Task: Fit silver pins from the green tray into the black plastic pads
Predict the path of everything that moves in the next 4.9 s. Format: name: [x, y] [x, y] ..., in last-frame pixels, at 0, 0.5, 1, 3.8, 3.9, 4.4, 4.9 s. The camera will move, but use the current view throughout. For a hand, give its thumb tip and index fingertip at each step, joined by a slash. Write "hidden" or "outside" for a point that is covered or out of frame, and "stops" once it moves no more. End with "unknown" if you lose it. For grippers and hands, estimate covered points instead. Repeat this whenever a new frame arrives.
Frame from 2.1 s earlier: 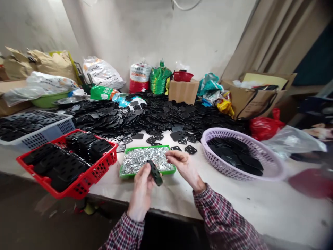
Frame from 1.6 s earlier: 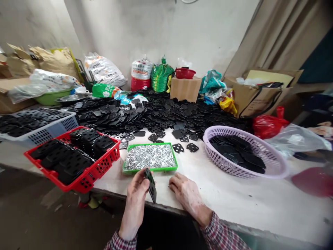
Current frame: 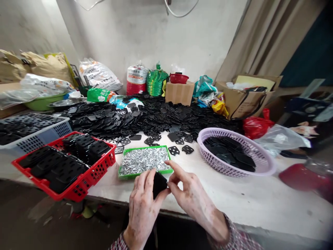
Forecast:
black hinged plastic pad assembly: [159, 185] [145, 203] [115, 190] hidden hidden hidden hidden
black perforated plastic plate: [174, 150] [174, 150] [174, 150] [173, 152] [174, 152] [174, 163] [152, 181]
left hand: [165, 187]/[156, 169] [144, 202]/[156, 180] [101, 189]/[127, 183] unknown
right hand: [172, 181]/[163, 161] [151, 190]/[142, 190] [117, 176]/[119, 174] [176, 155]/[173, 149] [175, 156]/[174, 148] [174, 163]/[166, 159] [212, 146]/[210, 147]

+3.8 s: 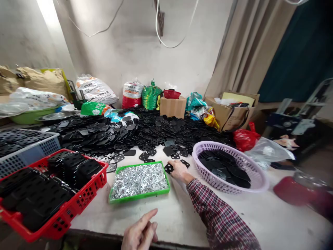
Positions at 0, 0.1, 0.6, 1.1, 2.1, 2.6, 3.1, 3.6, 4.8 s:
black perforated plastic plate: [169, 168] [170, 168] [170, 182] [147, 206] [154, 205] [146, 201] [154, 200] [149, 198] [151, 211]
solid black plastic pad: hidden hidden hidden hidden [183, 168] [150, 193] [146, 197] [147, 196] [151, 216]
right hand: [172, 172]/[169, 165] [171, 173]/[169, 164] [170, 183]/[161, 178] [207, 161]/[205, 162] [190, 165]/[189, 159] [160, 199]/[160, 194] [162, 198]/[162, 189] [160, 209]/[149, 198] [155, 207]/[153, 207]

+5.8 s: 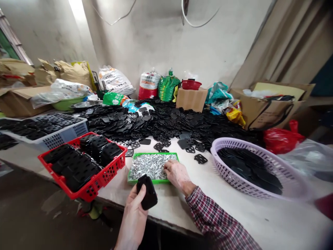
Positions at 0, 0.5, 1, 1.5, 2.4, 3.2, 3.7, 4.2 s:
solid black plastic pad: [147, 192] [153, 196] [166, 197] [168, 200] [171, 204] [164, 203] [142, 191] [89, 193]
left hand: [146, 185]/[144, 180] [154, 187]/[149, 180] [166, 188]/[167, 180] [165, 189]/[168, 181] [169, 192]/[171, 181] [163, 197]/[159, 184] [137, 193]/[141, 181] [81, 191]/[89, 178]
right hand: [164, 169]/[163, 173] [170, 161]/[166, 164] [172, 177]/[172, 179] [175, 182]/[172, 178] [177, 181]/[175, 180] [169, 190]/[168, 185] [149, 178]/[151, 174] [95, 179]/[102, 174]

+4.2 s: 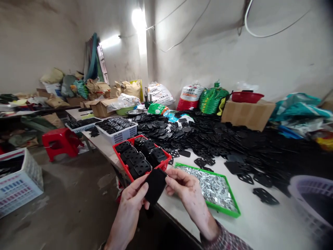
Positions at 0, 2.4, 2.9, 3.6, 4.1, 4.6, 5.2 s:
solid black plastic pad: [155, 186] [132, 155] hidden hidden hidden hidden hidden
black perforated plastic plate: [266, 197] [266, 197] [261, 191] [250, 215] [239, 232] [240, 242] [225, 230]
left hand: [149, 182]/[151, 173] [137, 155]/[133, 145] unknown

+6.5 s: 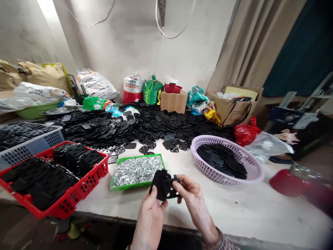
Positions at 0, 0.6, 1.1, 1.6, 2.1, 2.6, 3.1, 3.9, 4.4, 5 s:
black perforated plastic plate: [171, 187] [169, 190] [163, 192] [155, 198] hidden hidden hidden hidden hidden [151, 196]
solid black plastic pad: [160, 185] [170, 195] [163, 199] [155, 204] [138, 200] [135, 196] [138, 193] [146, 197] [149, 199] [152, 204]
silver pin: hidden hidden hidden hidden hidden hidden [143, 177] [153, 179] [156, 182] hidden
left hand: [159, 185]/[162, 178] [165, 190]/[167, 182] [157, 189]/[156, 183] [154, 195]/[152, 190] [132, 190]/[135, 190] [133, 190]/[135, 187] [137, 189]/[136, 181] [147, 191]/[148, 186] [148, 193]/[148, 185] [141, 189]/[150, 183]
right hand: [173, 181]/[172, 183] [171, 183]/[172, 179] [168, 183]/[165, 180] [156, 189]/[156, 191] [147, 172]/[145, 173] [147, 172]/[148, 179] [144, 180]/[142, 177] [153, 181]/[153, 177] [159, 180]/[151, 171] [153, 179]/[155, 182]

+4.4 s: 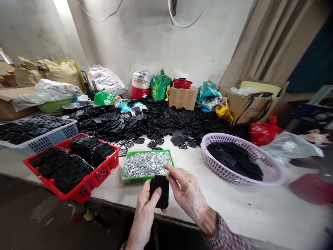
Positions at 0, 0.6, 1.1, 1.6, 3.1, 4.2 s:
black perforated plastic plate: hidden [162, 190] [161, 189] [154, 196] hidden [138, 203]
solid black plastic pad: [159, 192] [163, 197] [163, 196] [154, 201] [152, 182] [137, 210]
left hand: [159, 187]/[158, 179] [152, 182]/[160, 177] [152, 183]/[156, 174] [146, 194]/[149, 181] [158, 185]/[149, 169] [128, 191]/[151, 191]
right hand: [169, 175]/[162, 165] [165, 173]/[166, 177] [165, 181]/[161, 172] [161, 181]/[153, 173] [163, 178]/[157, 161] [138, 187]/[138, 189]

